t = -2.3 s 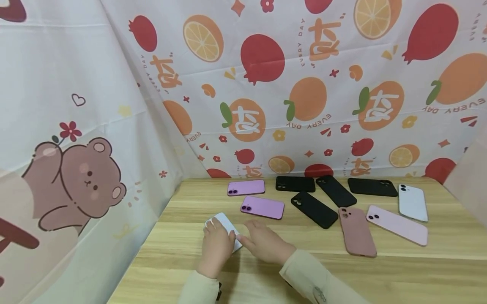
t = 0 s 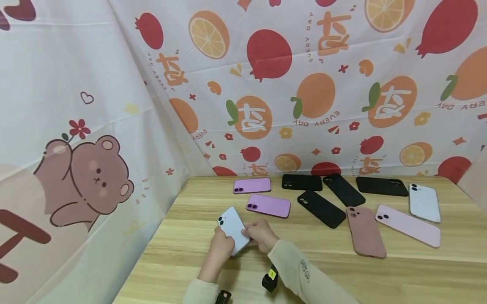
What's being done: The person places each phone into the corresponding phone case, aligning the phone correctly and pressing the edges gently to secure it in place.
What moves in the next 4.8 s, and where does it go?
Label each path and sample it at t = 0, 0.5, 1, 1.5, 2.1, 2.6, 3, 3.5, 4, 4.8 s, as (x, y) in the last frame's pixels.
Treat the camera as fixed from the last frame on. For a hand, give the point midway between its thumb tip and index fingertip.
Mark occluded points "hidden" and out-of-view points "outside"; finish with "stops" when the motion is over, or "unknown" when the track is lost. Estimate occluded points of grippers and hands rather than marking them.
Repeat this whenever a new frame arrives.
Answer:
white phone: (234, 231) (238, 222) (253, 208) (276, 201) (284, 206) stops
black phone case: (321, 209) (321, 209) (321, 209) (321, 209) (321, 209) (320, 208) (317, 207) (317, 206) (319, 208) (308, 201)
left hand: (210, 235) (213, 225) (224, 211) (253, 202) (264, 205) (259, 205) (260, 205) (259, 205) (261, 206) (263, 207)
right hand: (229, 233) (234, 226) (251, 214) (276, 207) (285, 208) (308, 205) (311, 212) (312, 213) (314, 200) (307, 203)

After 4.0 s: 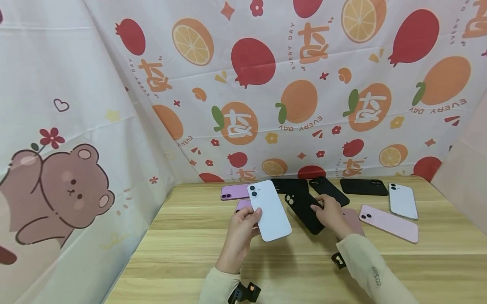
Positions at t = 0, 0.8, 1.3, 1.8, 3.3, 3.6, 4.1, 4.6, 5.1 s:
black phone case: (306, 210) (295, 204) (287, 208) (283, 210) (285, 205) (290, 200) (290, 198) (289, 197) (286, 195)
left hand: (249, 211) (252, 212) (256, 211) (256, 212) (264, 215) (269, 220) (269, 220) (267, 219) (265, 216)
right hand: (302, 203) (295, 206) (286, 209) (282, 210) (284, 210) (287, 206) (288, 203) (286, 203) (284, 204)

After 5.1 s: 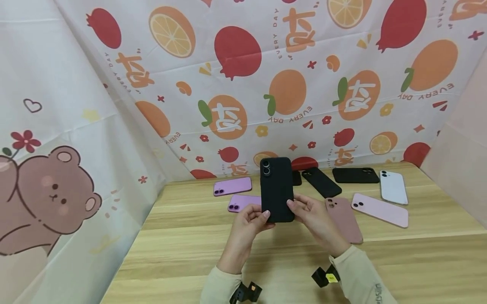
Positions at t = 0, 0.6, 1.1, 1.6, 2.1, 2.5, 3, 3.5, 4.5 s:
black phone case: (277, 190) (272, 187) (264, 195) (265, 199) (279, 205) (277, 208) (271, 211) (272, 212) (280, 222)
left hand: (256, 211) (252, 206) (240, 199) (241, 203) (254, 209) (248, 201) (245, 202) (247, 204) (251, 202)
right hand: (275, 199) (271, 206) (265, 212) (264, 215) (276, 200) (275, 202) (269, 206) (268, 206) (278, 201)

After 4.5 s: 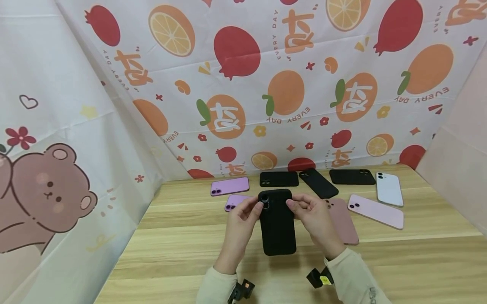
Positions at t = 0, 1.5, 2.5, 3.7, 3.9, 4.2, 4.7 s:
black phone case: (277, 222) (277, 226) (279, 233) (278, 241) (280, 237) (282, 234) (275, 227)
left hand: (249, 201) (252, 208) (250, 209) (252, 209) (254, 211) (257, 220) (250, 217)

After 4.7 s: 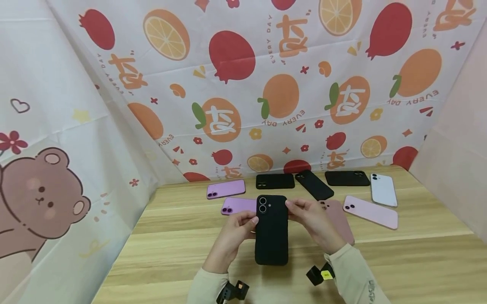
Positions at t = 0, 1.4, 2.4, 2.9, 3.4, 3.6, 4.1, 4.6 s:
black phone case: (272, 230) (268, 218) (254, 231) (244, 243) (242, 246) (241, 248) (241, 250) (238, 253)
left hand: (246, 220) (240, 212) (228, 226) (220, 238) (217, 241) (216, 244) (216, 245) unknown
right hand: (271, 204) (267, 213) (252, 224) (244, 240) (244, 246) (243, 247) (242, 251) (241, 253)

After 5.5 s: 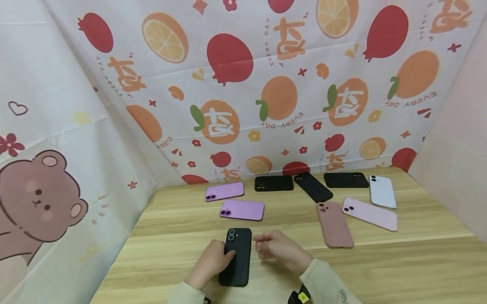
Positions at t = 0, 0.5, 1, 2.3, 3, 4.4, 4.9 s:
purple phone: (242, 209) (242, 209) (242, 209) (241, 210) (238, 208) (270, 215) (262, 215)
left hand: (216, 255) (211, 236) (205, 210) (215, 202) (218, 199) (250, 214) (248, 212)
right hand: (242, 244) (252, 226) (251, 215) (257, 214) (253, 215) (275, 213) unknown

